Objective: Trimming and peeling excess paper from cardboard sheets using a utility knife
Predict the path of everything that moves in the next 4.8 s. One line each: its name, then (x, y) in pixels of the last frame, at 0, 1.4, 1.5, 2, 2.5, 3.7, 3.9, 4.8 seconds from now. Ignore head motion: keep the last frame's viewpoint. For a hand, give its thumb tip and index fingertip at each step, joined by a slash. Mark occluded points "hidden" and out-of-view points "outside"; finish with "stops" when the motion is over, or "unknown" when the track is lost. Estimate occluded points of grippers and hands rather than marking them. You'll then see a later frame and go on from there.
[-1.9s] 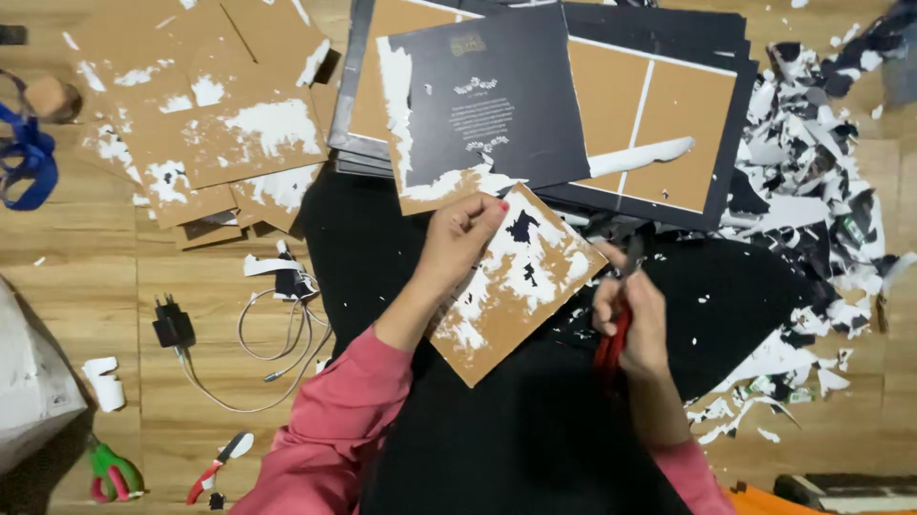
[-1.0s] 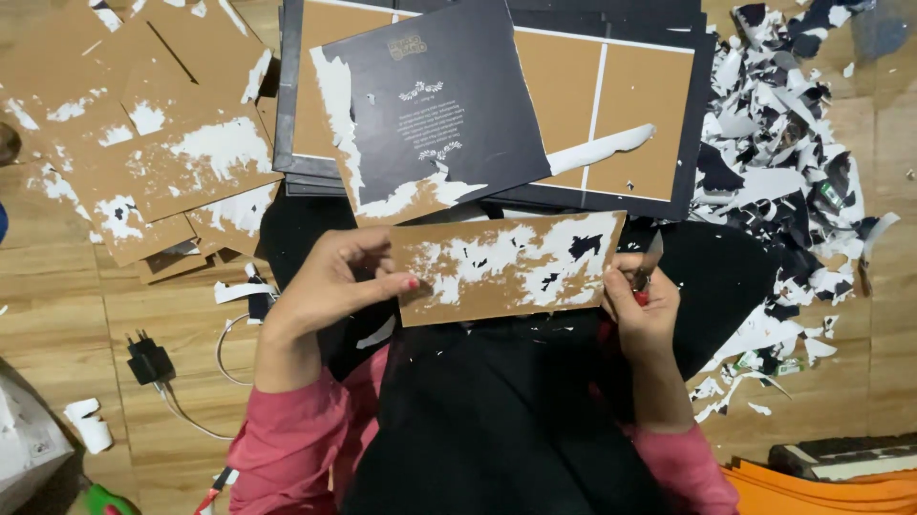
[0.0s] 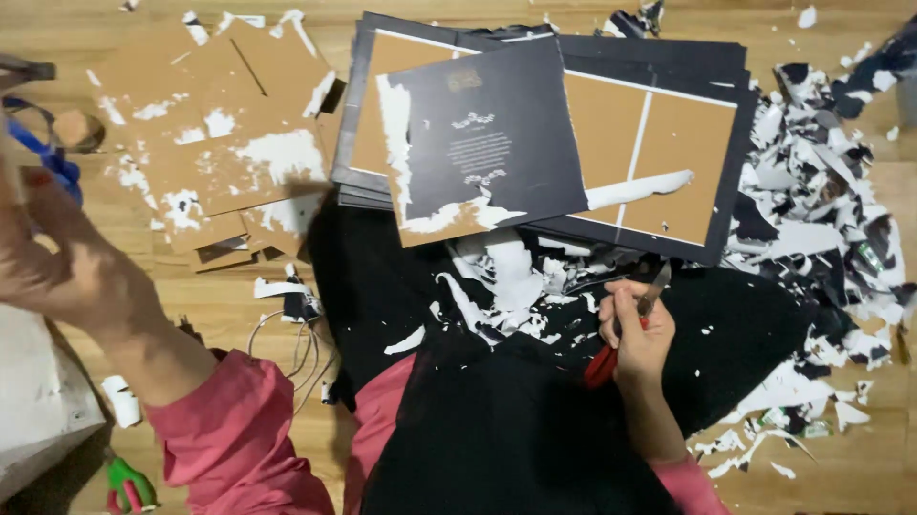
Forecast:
red utility knife: (628, 329) (584, 331) (583, 328) (607, 316) (597, 328) (645, 353) (623, 346) (822, 375)
small rectangular cardboard piece: (11, 179) (223, 173) stops
square cardboard with printed navy paper: (481, 140) (550, 202) (549, 198) (523, 185) (528, 192) (518, 198) (511, 207) (511, 203)
long torn paper strip: (640, 187) (709, 260) (707, 256) (691, 188) (695, 182) (589, 315) (591, 291) (827, 298)
left hand: (35, 176)/outside (491, 283)/(491, 292) (491, 283)/(491, 294) (490, 283)/(494, 289) (497, 296)/(492, 283) (599, 128)/(597, 90) (587, 171)/(576, 116) (585, 173)/(585, 119)
right hand: (622, 290)/(612, 290) (543, 306)/(539, 260) (542, 303)/(535, 260) (588, 301)/(596, 252) (576, 306)/(576, 264) (614, 339)/(645, 295) (580, 322)/(611, 311) (861, 292)/(829, 280)

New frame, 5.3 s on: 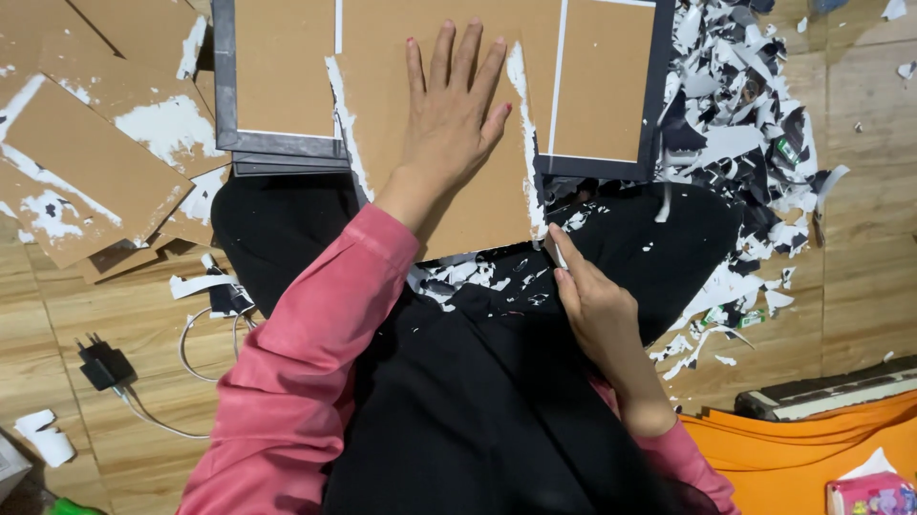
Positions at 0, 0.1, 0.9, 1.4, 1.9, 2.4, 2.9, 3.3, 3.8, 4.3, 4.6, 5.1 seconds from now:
red utility knife: (580, 286) (579, 287) (577, 282) (569, 288) (575, 243) (569, 251) (581, 234) (577, 256) (636, 243) (604, 295) (587, 289) (598, 261)
left hand: (508, 103)/(501, 43) (508, 102)/(502, 41) (507, 108)/(500, 51) (510, 105)/(501, 64) (508, 116)/(500, 51) stops
right hand: (565, 273)/(556, 231) (564, 273)/(553, 235) (553, 256)/(543, 219) (546, 268)/(539, 224) (548, 222)/(547, 171) (545, 236)/(544, 188) (566, 212)/(559, 168) (546, 240)/(536, 194) (613, 219)/(610, 172) (566, 278)/(558, 233) (555, 274)/(546, 231) (592, 236)/(591, 195)

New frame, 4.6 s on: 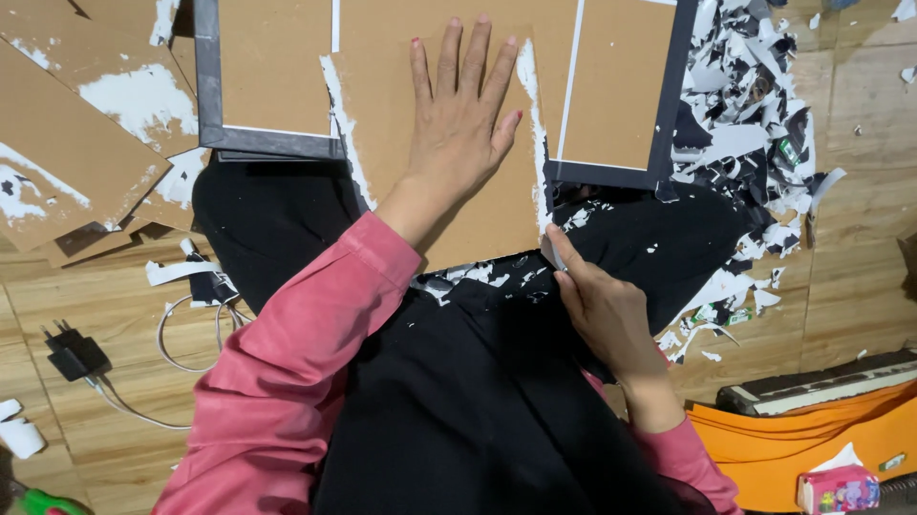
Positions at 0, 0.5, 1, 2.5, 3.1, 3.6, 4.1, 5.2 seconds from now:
red utility knife: (593, 293) (608, 266) (588, 287) (643, 284) (645, 280) (624, 270) (637, 278) (632, 266)
right hand: (560, 276)/(553, 231) (602, 239)/(604, 197) (566, 273)/(554, 226) (586, 278)/(563, 240) (589, 271)/(572, 224) (576, 256)/(554, 219) (583, 272)/(561, 234) (612, 244)/(595, 205)

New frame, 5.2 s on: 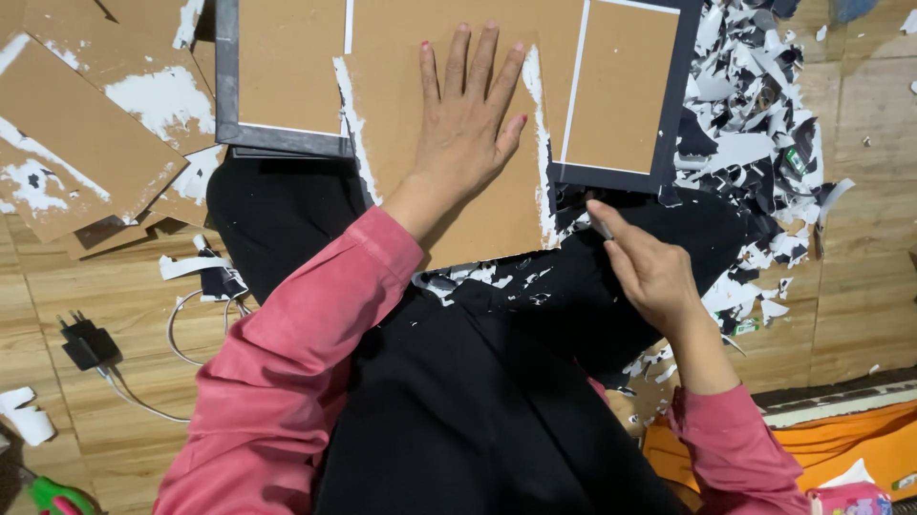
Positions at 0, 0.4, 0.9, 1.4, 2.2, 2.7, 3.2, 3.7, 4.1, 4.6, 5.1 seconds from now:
red utility knife: (633, 265) (611, 275) (597, 273) (588, 280) (568, 224) (592, 261) (558, 296) (508, 299) (507, 303) (528, 284) (571, 277)
square cardboard with printed navy paper: (449, 149) (449, 150) (449, 152) (452, 161) (456, 215) (492, 191) (448, 114) (448, 116) (449, 120) (448, 110) (445, 99)
left hand: (524, 114)/(521, 47) (528, 116)/(524, 45) (526, 118)/(525, 48) (525, 115)/(526, 52) (576, 166)/(582, 99) outside (291, 42)/(279, 12) (396, 89)/(393, 50) (410, 90)/(403, 43) (459, 194)/(455, 154) (462, 238)/(454, 230)
right hand: (613, 243)/(597, 204) (574, 250)/(566, 246) (566, 250)/(563, 257) (561, 258)/(562, 270) (549, 185)/(545, 183) (630, 201)/(585, 184) (560, 237)/(553, 214) (484, 293)/(481, 237) (480, 289)/(465, 249) (506, 274)/(497, 226) (554, 264)/(555, 223)

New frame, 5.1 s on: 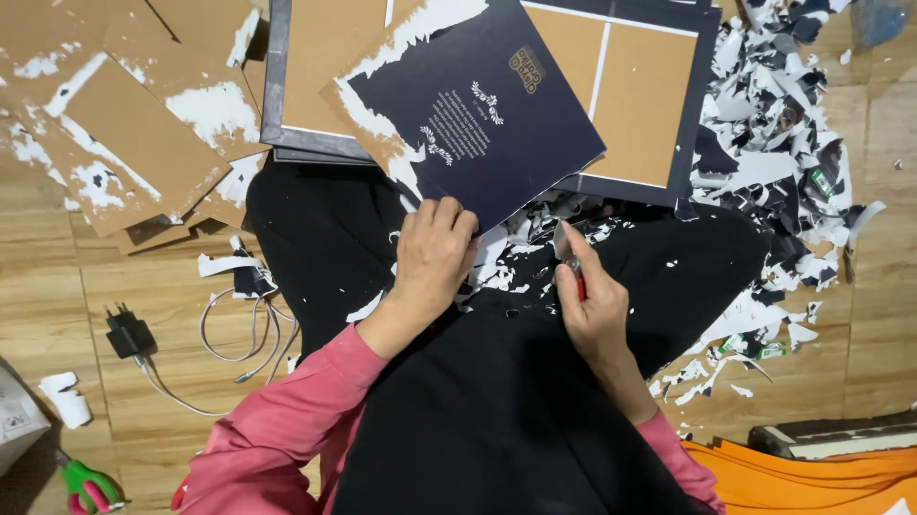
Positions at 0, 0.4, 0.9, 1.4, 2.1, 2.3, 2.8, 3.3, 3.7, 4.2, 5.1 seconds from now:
red utility knife: (579, 280) (582, 298) (561, 355) (554, 390) (541, 317) (540, 295) (517, 258) (522, 233) (521, 229) (518, 225) (516, 191)
square cardboard with printed navy paper: (463, 112) (474, 85) (472, 97) (472, 92) (481, 105) (482, 96) (474, 88) (476, 75) (478, 71) (465, 55) (444, 125)
large torn navy and white paper piece: hidden hidden hidden hidden hidden hidden hidden hidden (518, 160) (483, 154) (459, 159)
left hand: (475, 242)/(467, 234) (442, 205)/(445, 215) (437, 207)/(437, 209) (441, 181)/(446, 188) (484, 197)/(455, 186) (489, 223)/(461, 190) (489, 180)/(460, 187) (489, 164)/(454, 177) (490, 145)/(455, 164) (494, 105)/(467, 131) (434, 51)/(463, 46)
right hand: (562, 268)/(564, 228) (567, 286)/(567, 244) (544, 345)/(544, 308) (533, 382)/(534, 345) (516, 304)/(524, 244) (516, 285)/(525, 228) (495, 249)/(493, 188) (500, 231)/(495, 176) (500, 224)/(491, 166) (504, 224)/(497, 165) (483, 184)/(509, 191)

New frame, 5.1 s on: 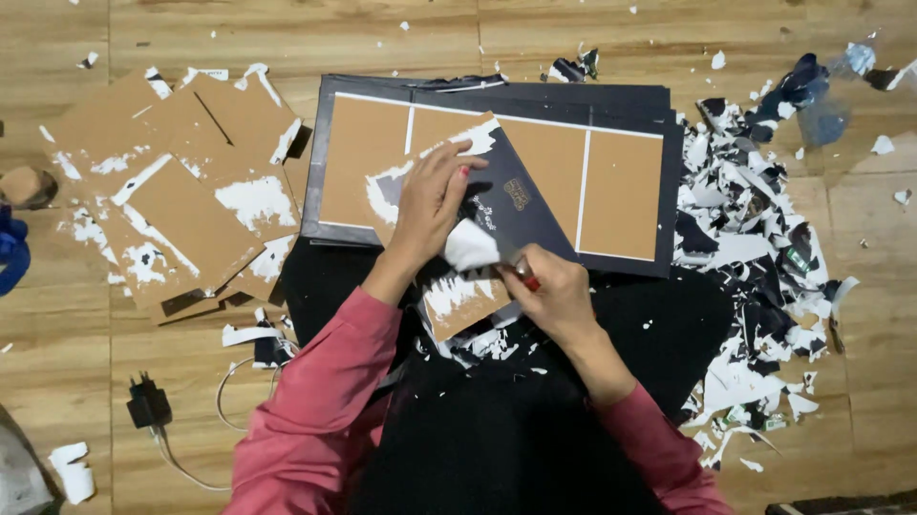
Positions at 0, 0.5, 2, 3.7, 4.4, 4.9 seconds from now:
red utility knife: (529, 278) (793, 317) (560, 382) (593, 280) (560, 259) (562, 260)
square cardboard with printed navy paper: (468, 226) (478, 232) (481, 223) (484, 231) (493, 230) (493, 230)
large torn navy and white paper piece: (476, 246) (858, 252) (692, 241) stops
left hand: (463, 172)/(485, 166) (493, 201)/(494, 152) (485, 184)/(472, 139) (476, 142)/(467, 91) (550, 71)/(511, 72) (552, 79)/(507, 78)
right hand: (500, 271)/(522, 277) (897, 271)/(859, 291) (551, 410)/(537, 371) (592, 304)/(602, 268) (561, 279)/(573, 243) (563, 277)/(575, 241)

